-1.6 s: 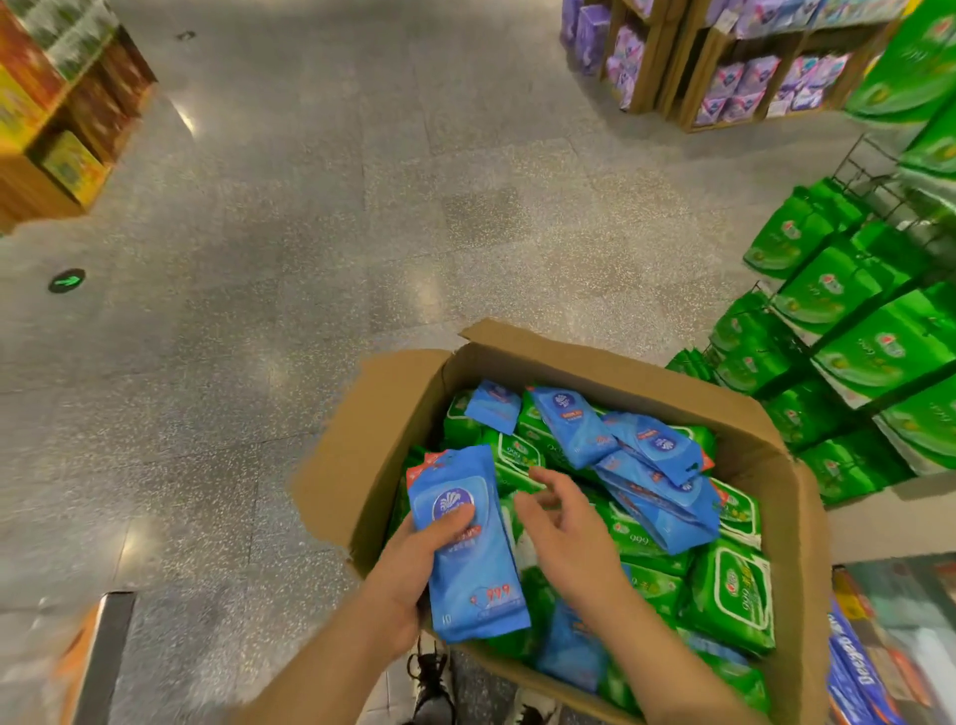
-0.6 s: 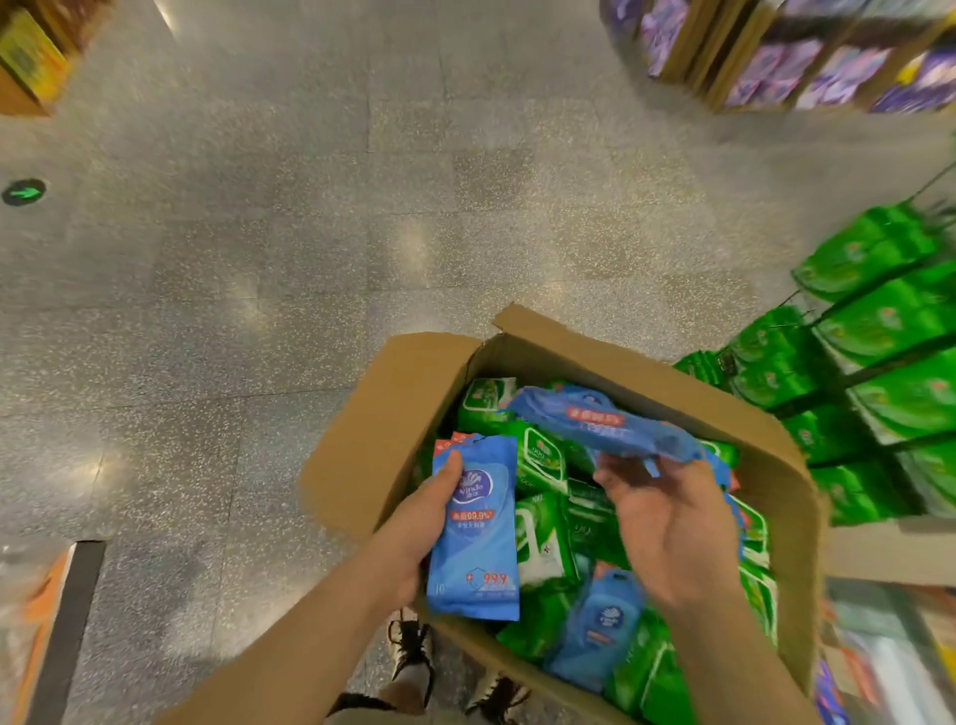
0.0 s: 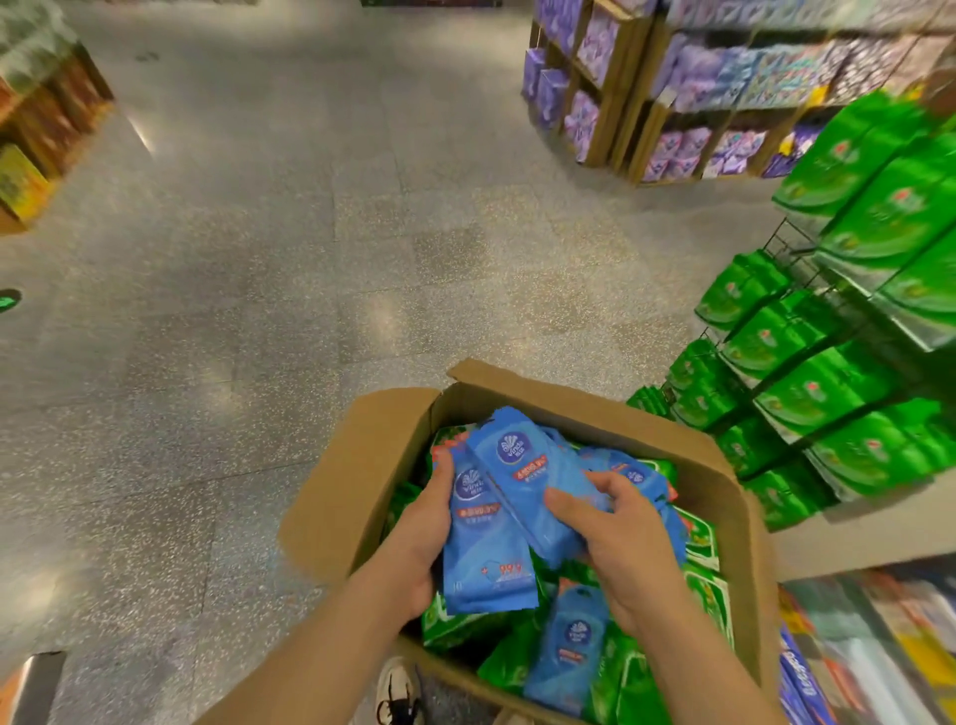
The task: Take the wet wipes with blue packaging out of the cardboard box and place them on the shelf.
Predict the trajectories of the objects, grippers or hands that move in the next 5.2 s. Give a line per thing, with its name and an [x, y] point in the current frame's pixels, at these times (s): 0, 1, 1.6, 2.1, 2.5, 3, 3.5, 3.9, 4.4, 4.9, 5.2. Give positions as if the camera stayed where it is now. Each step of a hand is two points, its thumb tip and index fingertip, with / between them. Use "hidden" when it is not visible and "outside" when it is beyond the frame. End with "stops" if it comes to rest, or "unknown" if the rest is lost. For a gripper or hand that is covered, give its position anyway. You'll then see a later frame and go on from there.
blue Vinda wet wipes pack: [569, 647] [569, 647] [562, 648] [614, 574] [547, 557] [616, 654] outside hidden hidden hidden hidden
blue Vinda wet wipes pack: [535, 481] [554, 529] [450, 581] [468, 561] hidden hidden hidden hidden hidden hidden hidden
left hand: [452, 448]/[501, 477] [552, 496]/[562, 480] [449, 533]/[474, 517] [453, 505]/[485, 521] [506, 486]/[560, 528] [622, 594]/[660, 627] outside outside unknown
right hand: [534, 498]/[560, 484] [663, 524]/[612, 493] [543, 628]/[599, 602] [622, 532]/[639, 513] [556, 498]/[566, 483] [619, 609]/[664, 580] outside unknown

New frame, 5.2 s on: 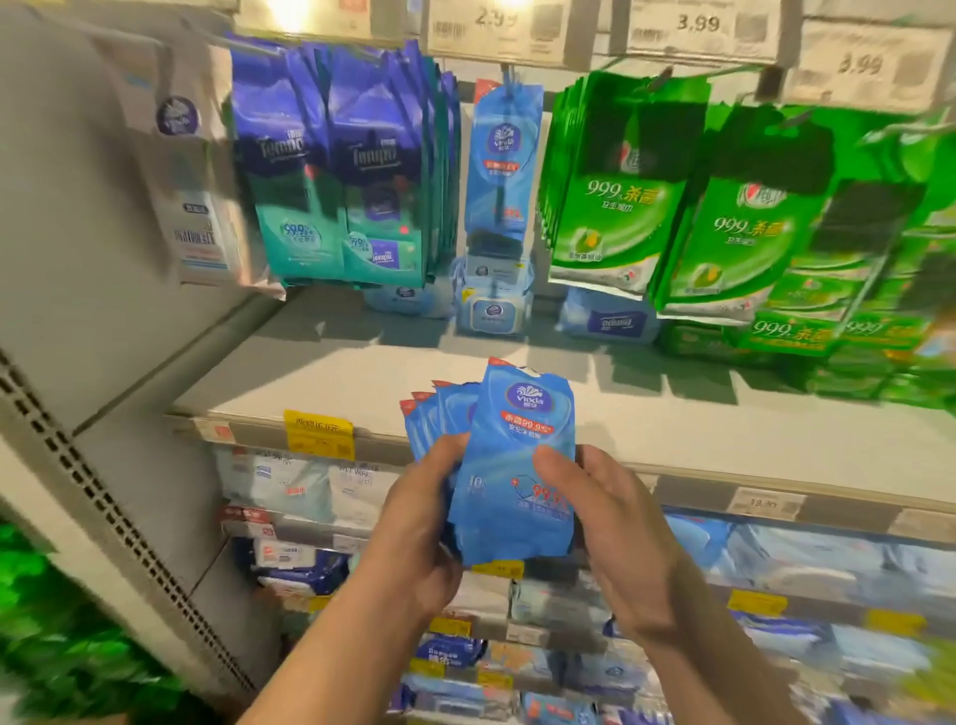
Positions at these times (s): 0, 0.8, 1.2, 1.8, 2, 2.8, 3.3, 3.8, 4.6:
blue Vinda wet wipes pack: [517, 463] [408, 257] [436, 183] [448, 168] [388, 154] [448, 155] [354, 136] stops
blue Vinda wet wipes pack: hidden [406, 368] [398, 351] [387, 344] [382, 345] [362, 352] [353, 353] [377, 374] [435, 264]
left hand: [485, 447]/[524, 437] [409, 359]/[432, 356] [405, 347]/[430, 343] [396, 339]/[418, 339] [392, 339]/[415, 337] [371, 346]/[397, 349] [365, 342]/[392, 344] [373, 350]/[409, 358] [378, 368]/[388, 360]
right hand: [532, 454]/[518, 460] [488, 335]/[491, 332] [507, 247]/[509, 231] [519, 219]/[516, 215] [466, 249]/[467, 269] [505, 211]/[502, 231] [411, 329]/[438, 373] [408, 388]/[433, 424] [503, 306]/[496, 319]

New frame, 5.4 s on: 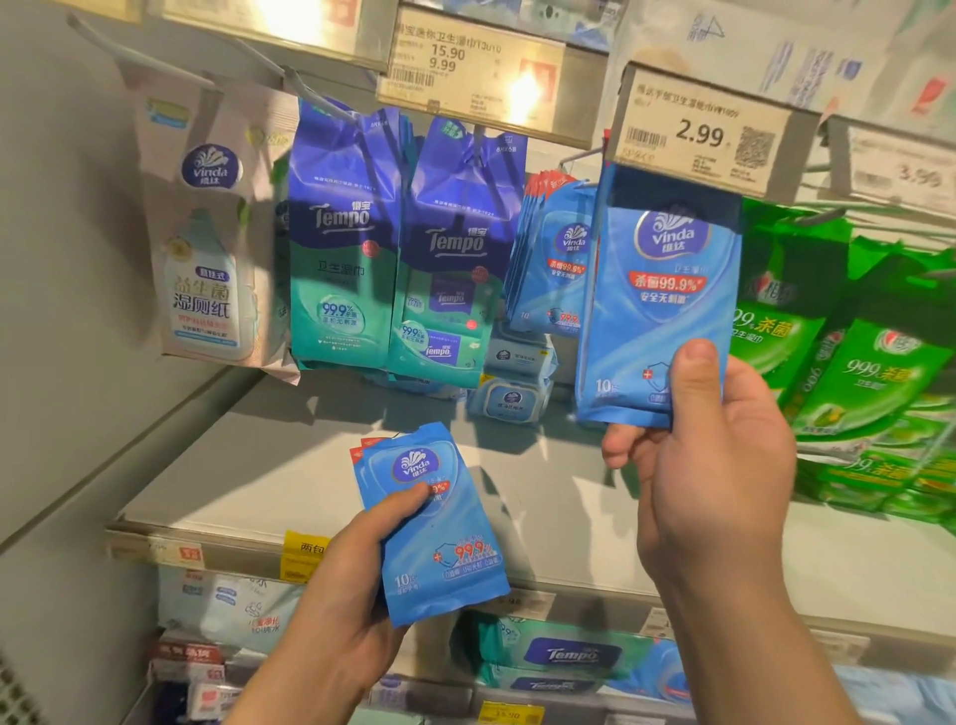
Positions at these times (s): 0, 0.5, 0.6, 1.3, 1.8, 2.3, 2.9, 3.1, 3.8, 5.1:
blue Vinda wet wipes pack: [660, 292] [616, 302] [612, 301] [573, 268] [573, 266] [573, 266] [573, 266] [573, 266] [573, 266] hidden
blue Vinda wet wipes pack: [433, 523] [426, 519] [425, 521] [419, 516] [434, 517] [467, 524] [484, 508] [510, 477] [643, 315] [583, 276]
blue Vinda wet wipes pack: hidden hidden hidden hidden hidden hidden [407, 534] [422, 523] [431, 525] [432, 515]
right hand: [698, 341]/[668, 353] [633, 386]/[614, 396] [620, 389]/[600, 399] [576, 335]/[573, 341] [593, 374]/[573, 384] [460, 525]/[503, 544] [524, 506]/[518, 529] [563, 487]/[545, 491] [685, 381]/[660, 364] [594, 336]/[577, 346]

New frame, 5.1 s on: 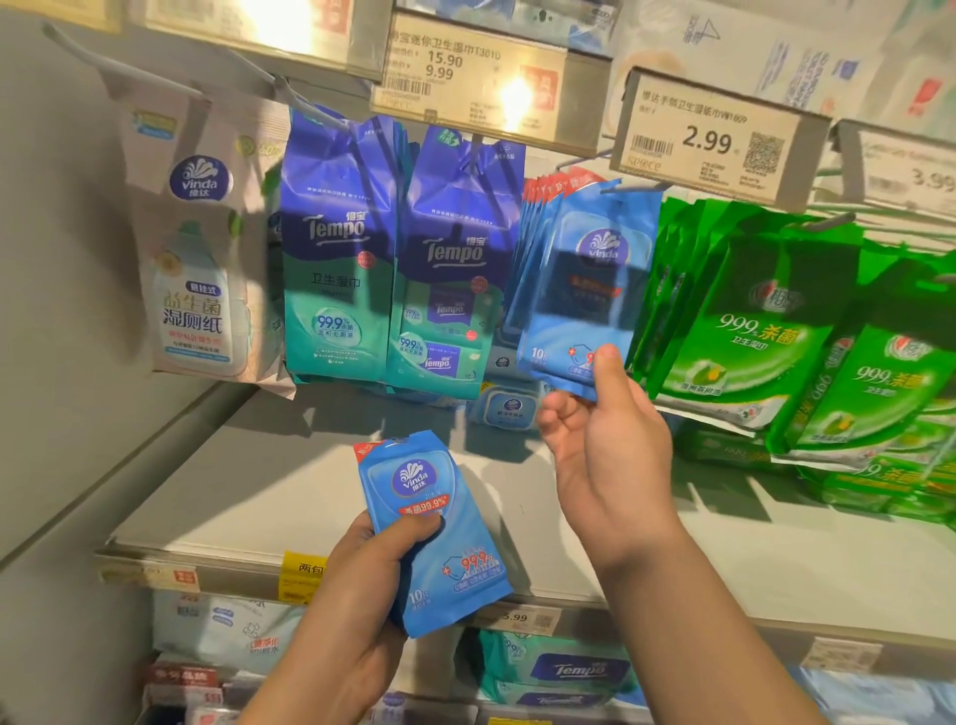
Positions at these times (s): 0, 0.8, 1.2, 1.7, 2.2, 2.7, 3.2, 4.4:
blue Vinda wet wipes pack: [592, 292] [572, 281] [572, 281] [572, 281] [572, 281] [572, 281] [572, 281] hidden
blue Vinda wet wipes pack: [435, 532] [435, 538] [465, 535] [550, 456] [661, 316] [666, 310] [616, 303] [561, 274]
blue Vinda wet wipes pack: hidden hidden hidden [448, 534] [448, 531] [439, 528] [448, 532] [493, 506]
left hand: [444, 520]/[442, 493] [430, 536]/[441, 504] [473, 540]/[459, 505] [435, 499]/[460, 482] [433, 501]/[454, 490] [427, 498]/[450, 489] [438, 503]/[459, 496] [493, 505]/[495, 467]
right hand: [597, 345]/[580, 356] [531, 429]/[530, 439] [489, 544]/[496, 577] [603, 486]/[585, 482] [705, 377]/[670, 391] [708, 373]/[664, 386] [612, 384]/[594, 380] [598, 490]/[570, 503]

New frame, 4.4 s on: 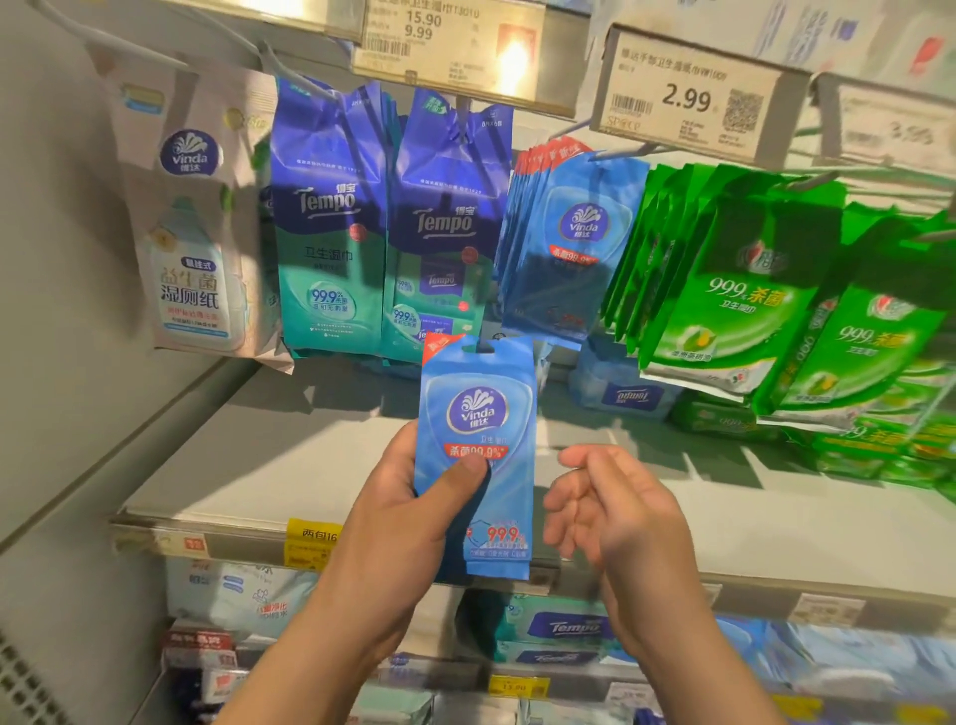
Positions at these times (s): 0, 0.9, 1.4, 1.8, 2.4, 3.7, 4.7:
blue Vinda wet wipes pack: [476, 456] [630, 301] [633, 273] [614, 271] [582, 250] [630, 269] hidden
left hand: [483, 465]/[486, 430] [568, 375]/[595, 380] [592, 326]/[609, 340] [555, 359]/[570, 383] [544, 323]/[542, 373] outside/[547, 670] unknown
right hand: [588, 453]/[561, 465] [638, 401]/[624, 415] [655, 359]/[631, 381] [616, 379]/[593, 414] [593, 338]/[564, 362] [730, 692]/[689, 684] unknown

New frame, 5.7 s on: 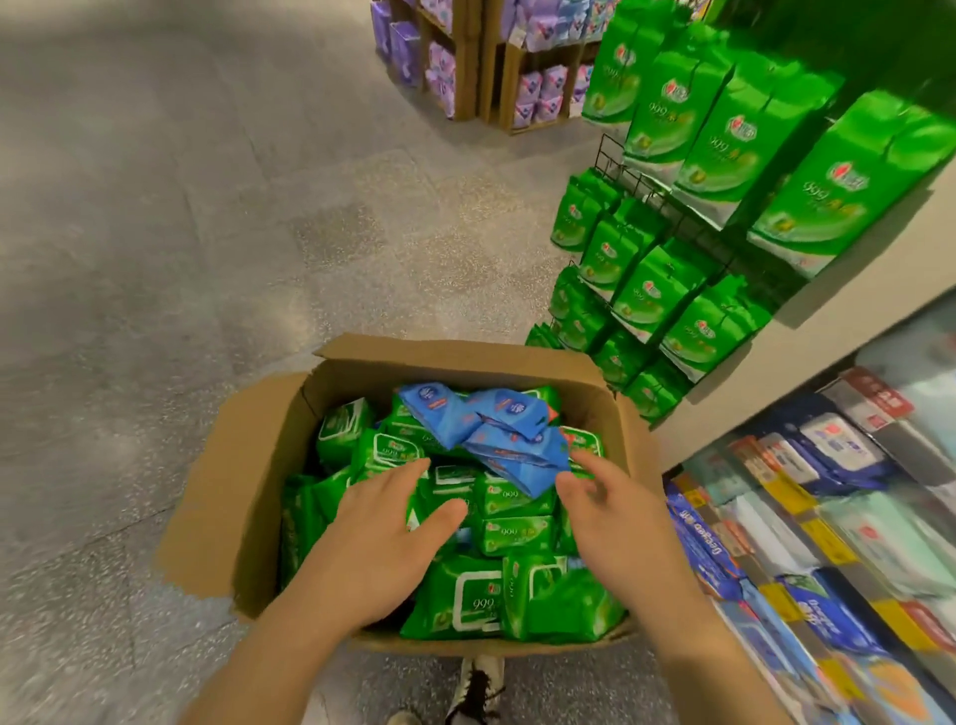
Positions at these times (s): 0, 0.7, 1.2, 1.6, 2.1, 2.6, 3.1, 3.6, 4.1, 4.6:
bunch of blue wet wipes packs: [520, 454] [518, 454] [530, 460] [522, 501] [488, 502] [448, 504] [450, 474] [450, 488] [387, 513] [384, 507]
blue Vinda wet wipes pack: [441, 413] [441, 413] [441, 413] [441, 413] [441, 413] [441, 413] [441, 413] [441, 413] [431, 405] [417, 433]
left hand: [458, 498]/[427, 450] [497, 491]/[474, 456] [487, 503]/[463, 469] [485, 438]/[473, 412] [454, 452]/[509, 474] [419, 446]/[483, 472] [374, 417]/[442, 415] [476, 474]/[456, 452] [370, 479]/[395, 486] [341, 463]/[371, 471]
right hand: [560, 473]/[567, 447] [541, 445]/[541, 458] [558, 469]/[558, 479] [556, 466]/[560, 468] [519, 435]/[512, 423] [465, 422]/[455, 415] [464, 424]/[449, 420] [431, 422]/[423, 419] [422, 425]/[462, 404] [399, 456]/[418, 434]

